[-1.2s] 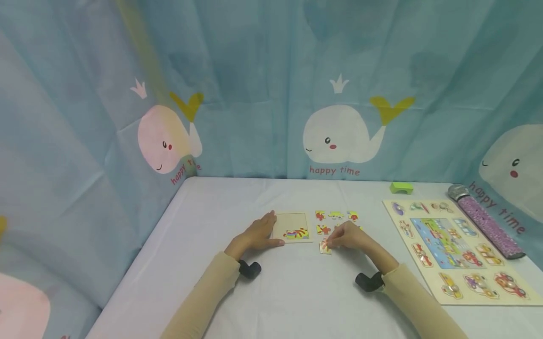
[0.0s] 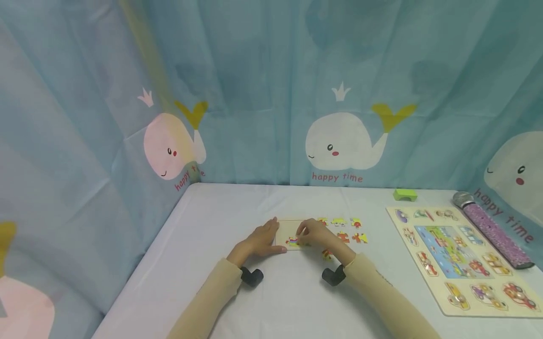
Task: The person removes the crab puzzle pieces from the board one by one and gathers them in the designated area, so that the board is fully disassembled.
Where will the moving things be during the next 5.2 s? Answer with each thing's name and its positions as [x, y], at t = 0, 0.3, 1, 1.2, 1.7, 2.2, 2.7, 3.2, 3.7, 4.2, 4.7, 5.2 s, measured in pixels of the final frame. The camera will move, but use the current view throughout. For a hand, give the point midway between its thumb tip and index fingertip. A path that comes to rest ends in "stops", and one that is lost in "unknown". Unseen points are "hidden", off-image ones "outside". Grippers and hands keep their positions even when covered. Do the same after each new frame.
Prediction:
purple and yellow puzzle piece: [293, 242] [293, 241] [293, 242] [293, 241] [293, 241] [296, 238] [329, 243] [347, 255] stops
right hand: [293, 241] [292, 244] [292, 243] [293, 243] [293, 240] [294, 234] [328, 239] [345, 253] [341, 250] [308, 239] [299, 240] [299, 241]

